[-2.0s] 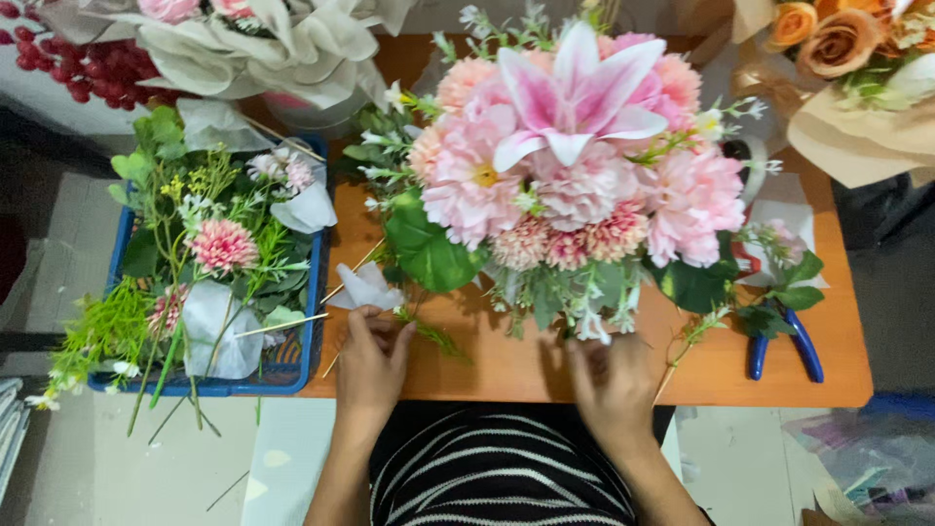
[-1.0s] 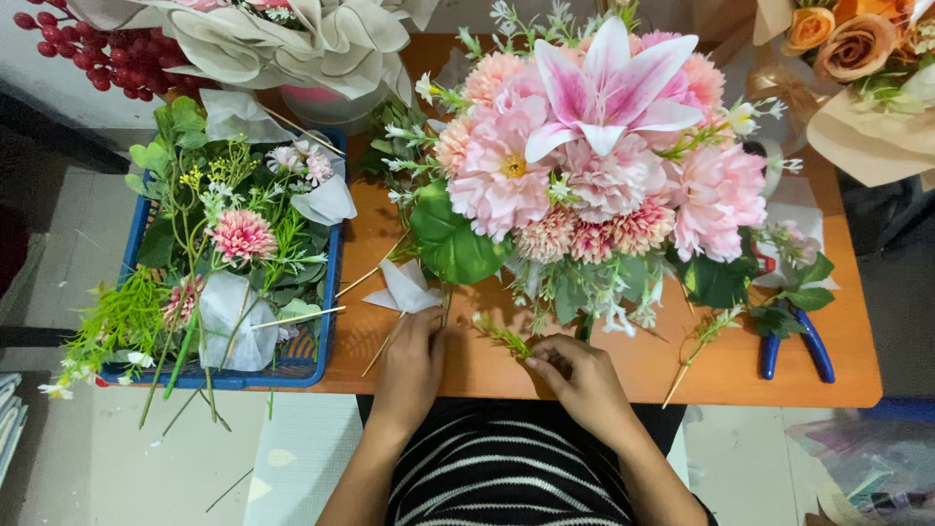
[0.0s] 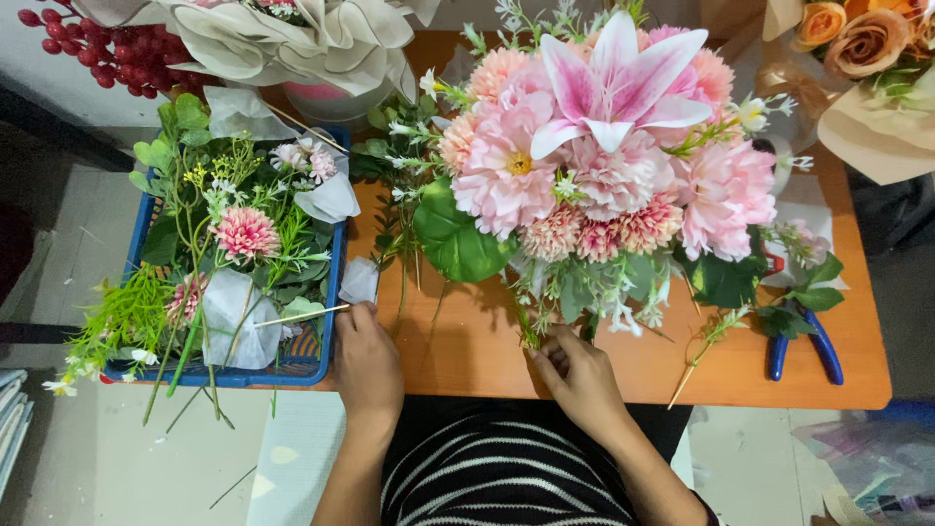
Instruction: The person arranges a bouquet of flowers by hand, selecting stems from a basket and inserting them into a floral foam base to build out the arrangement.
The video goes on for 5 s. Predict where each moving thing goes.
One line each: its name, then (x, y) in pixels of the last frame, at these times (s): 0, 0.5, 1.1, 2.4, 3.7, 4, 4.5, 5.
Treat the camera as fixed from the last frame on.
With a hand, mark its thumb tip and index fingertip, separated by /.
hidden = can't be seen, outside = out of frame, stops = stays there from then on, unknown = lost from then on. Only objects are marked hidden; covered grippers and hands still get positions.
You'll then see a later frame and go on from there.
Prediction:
small green sprig: (527, 327) (519, 322) (509, 316) (509, 316) hidden hidden hidden hidden
bushy white-flowered sprig on a skewer: hidden hidden hidden (446, 303) (624, 307) (926, 251) outside outside
left hand: (372, 321)/(374, 315) (389, 291)/(387, 294) (388, 283)/(386, 254) (422, 335)/(431, 335) (624, 378)/(626, 349) (550, 223)/(566, 183) (443, 118)/(458, 114) (490, 199)/(467, 180)
right hand: (534, 356)/(539, 336) (435, 310)/(443, 300) (406, 274)/(418, 238) (477, 371)/(475, 368) (606, 387)/(611, 379) (821, 331)/(805, 306) outside/(921, 176) (624, 95)/(596, 70)

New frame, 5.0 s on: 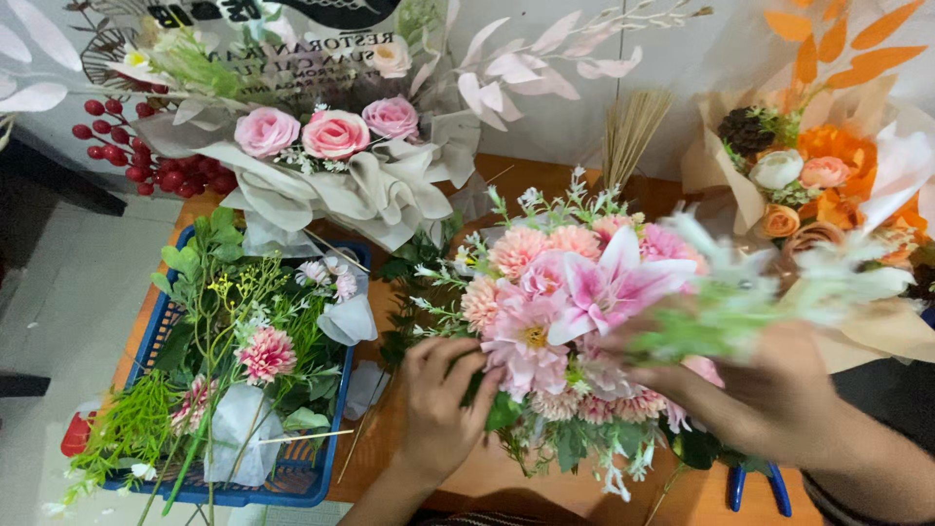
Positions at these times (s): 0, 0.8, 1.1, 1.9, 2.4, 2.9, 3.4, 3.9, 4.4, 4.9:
pink flower arrangement with lily: (584, 324) (584, 324) (584, 324) (584, 324) (608, 331) (616, 332) (676, 358) (609, 363) stops
bushy white-flowered sprig on a skewer: (723, 304) (698, 202) (862, 198) (701, 250) (892, 271) (851, 275) (917, 389) (871, 353) (920, 333) (864, 315)
left hand: (504, 372)/(486, 354) (518, 345)/(527, 297) (563, 324)/(558, 293) (536, 291)/(563, 281) (577, 286)/(576, 292) (628, 306)/(594, 289) (706, 328)/(716, 280) (726, 352)/(685, 354) (686, 366)/(672, 369) (698, 397)/(671, 391)
right hand: (638, 381)/(617, 352) (624, 289)/(624, 262) (772, 278)/(751, 269) (717, 313)/(704, 321) (797, 307)/(792, 291) (772, 297)/(756, 295) (812, 377)/(803, 370) (783, 357)/(785, 353) (813, 338)/(809, 333) (774, 340)/(767, 319)

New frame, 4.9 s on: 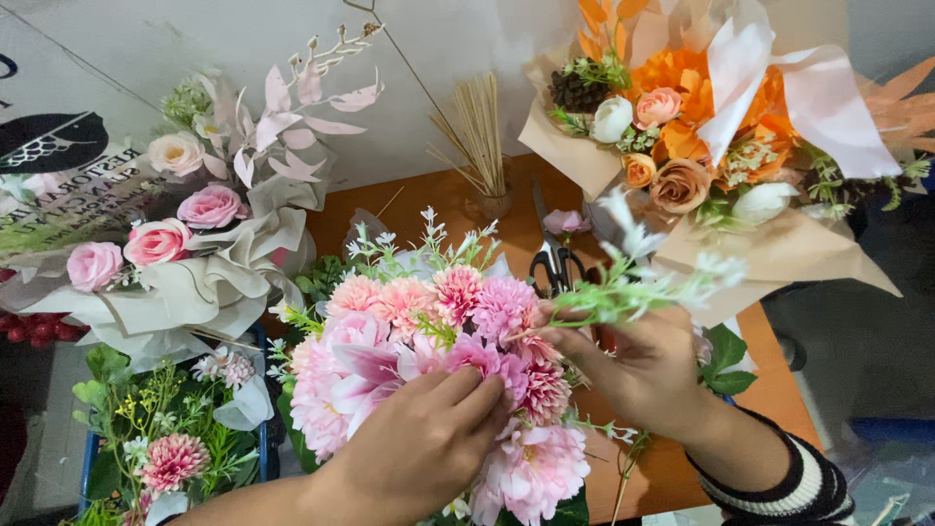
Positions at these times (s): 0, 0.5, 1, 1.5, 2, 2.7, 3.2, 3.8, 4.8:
pink flower arrangement with lily: (441, 387) (441, 387) (441, 387) (444, 385) (435, 383) (430, 384) (425, 386) (441, 406) (408, 427)
bushy white-flowered sprig on a skewer: (636, 285) (554, 319) (561, 285) (562, 284) (540, 261) (553, 272) (554, 280) (565, 254) (392, 220)
left hand: (509, 413)/(489, 412) (506, 401)/(489, 400) (504, 387)/(497, 373) (350, 406)/(348, 361) (323, 413)/(332, 376) (310, 425)/(326, 387) (297, 428)/(332, 366) (384, 518)/(381, 434) (335, 400)/(364, 356)
right hand: (551, 338)/(548, 315) (522, 334)/(538, 337) (517, 328)/(514, 312) (521, 327)/(524, 315) (507, 328)/(519, 320) (519, 319)/(530, 327) (523, 322)/(565, 351) (548, 307)/(548, 298) (378, 318)/(369, 301)

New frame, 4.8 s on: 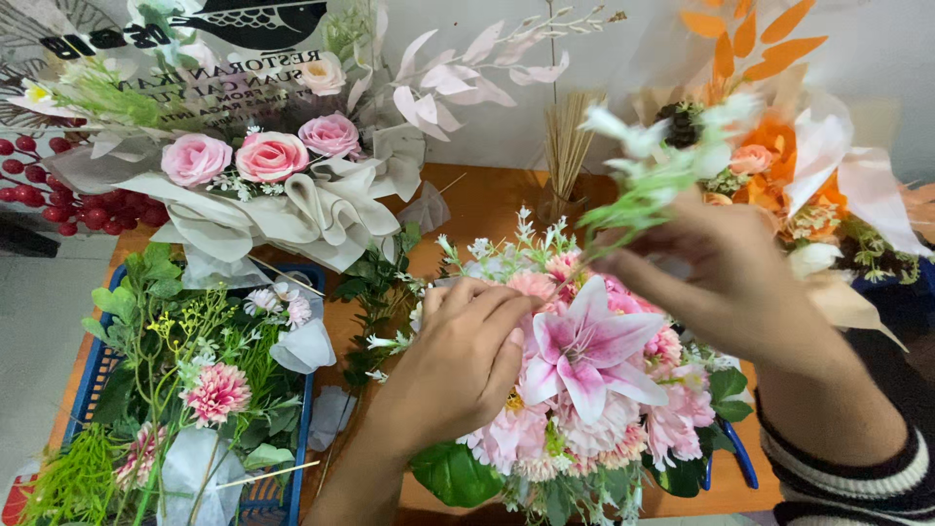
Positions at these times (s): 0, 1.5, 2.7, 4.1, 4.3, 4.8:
bushy white-flowered sprig on a skewer: (657, 183) (545, 213) (498, 284) (509, 325) (512, 323) (504, 325)
left hand: (519, 340)/(538, 307) (494, 336)/(478, 354) (475, 329)/(464, 350) (467, 315)/(476, 321) (467, 309)/(464, 328) (466, 310)/(472, 330)
right hand: (602, 268)/(590, 252) (536, 286)/(542, 282) (512, 328)/(552, 323) (531, 345)/(566, 343) (532, 350)/(570, 340) (540, 345)/(562, 339)

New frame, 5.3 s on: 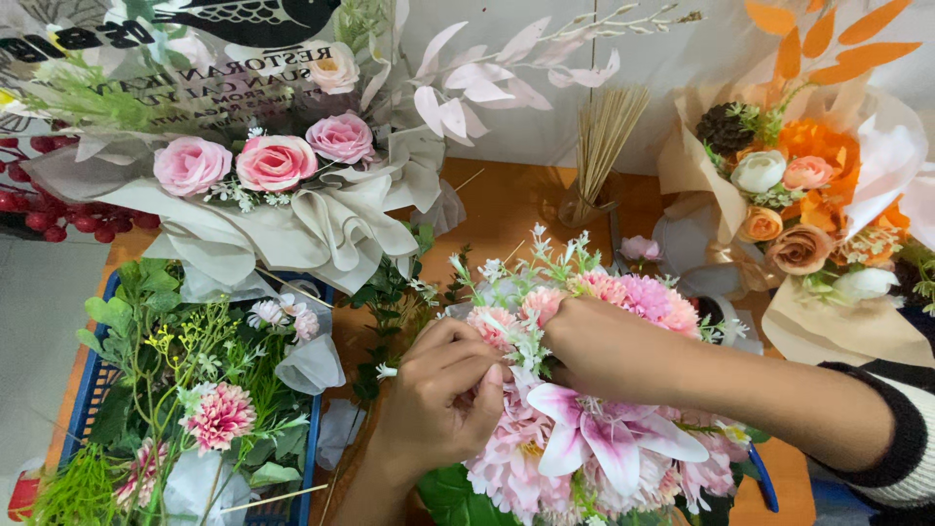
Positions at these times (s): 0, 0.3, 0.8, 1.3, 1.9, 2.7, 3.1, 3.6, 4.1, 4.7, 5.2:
bushy white-flowered sprig on a skewer: (526, 345) (541, 343) (589, 351) hidden hidden hidden hidden hidden hidden hidden hidden
left hand: (500, 365)/(495, 382) (509, 375)/(508, 381) (547, 348)/(559, 317) (510, 315)/(512, 292) outside/(509, 444) (542, 424)/(546, 338) (573, 444)/(562, 421) (520, 513)/(505, 480) (509, 509)/(496, 488) (534, 512)/(535, 494) (511, 478)/(508, 461)
right hand: (570, 366)/(588, 364) (563, 368)/(596, 377) (618, 353)/(608, 341) (618, 378)/(620, 371) (852, 469)/(807, 412) (689, 443)/(631, 407) (652, 493)/(678, 468) (656, 495)/(670, 467) (619, 503)/(619, 498) outside/(534, 503) (673, 511)/(688, 510)

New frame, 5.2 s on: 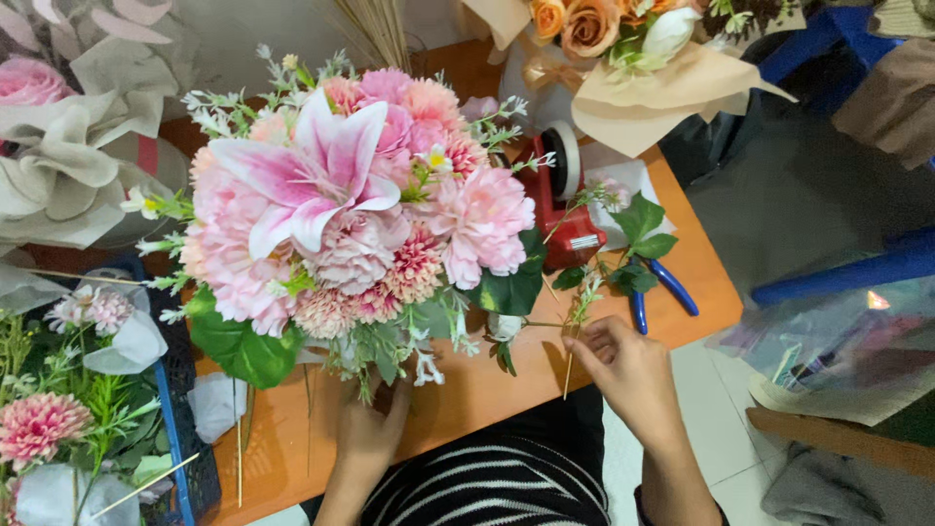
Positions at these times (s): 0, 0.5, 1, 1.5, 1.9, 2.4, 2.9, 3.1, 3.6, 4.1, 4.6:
slender white-flowered sprig on a skewer: (583, 300) (600, 305) (720, 274) (748, 106) outside outside outside outside outside (429, 46) (394, 20)
left hand: (405, 377)/(404, 364) (398, 368)/(388, 366) (388, 460)/(360, 385) (280, 394)/(260, 304) (363, 64)/(370, 91) (385, 89)/(369, 113) (380, 101)/(341, 122) (378, 96)/(374, 115) (370, 102)/(339, 125) (368, 96)/(329, 126) (354, 67)/(359, 91)
right hand: (568, 344)/(586, 338) (580, 350)/(585, 349) (643, 324)/(656, 312) (620, 163)/(613, 142) (505, 81)/(496, 79) (467, 65)/(465, 59) (446, 68)/(433, 71) (448, 71)/(434, 74) (436, 69)/(415, 70) (405, 114)/(394, 100) (394, 112)/(411, 110)

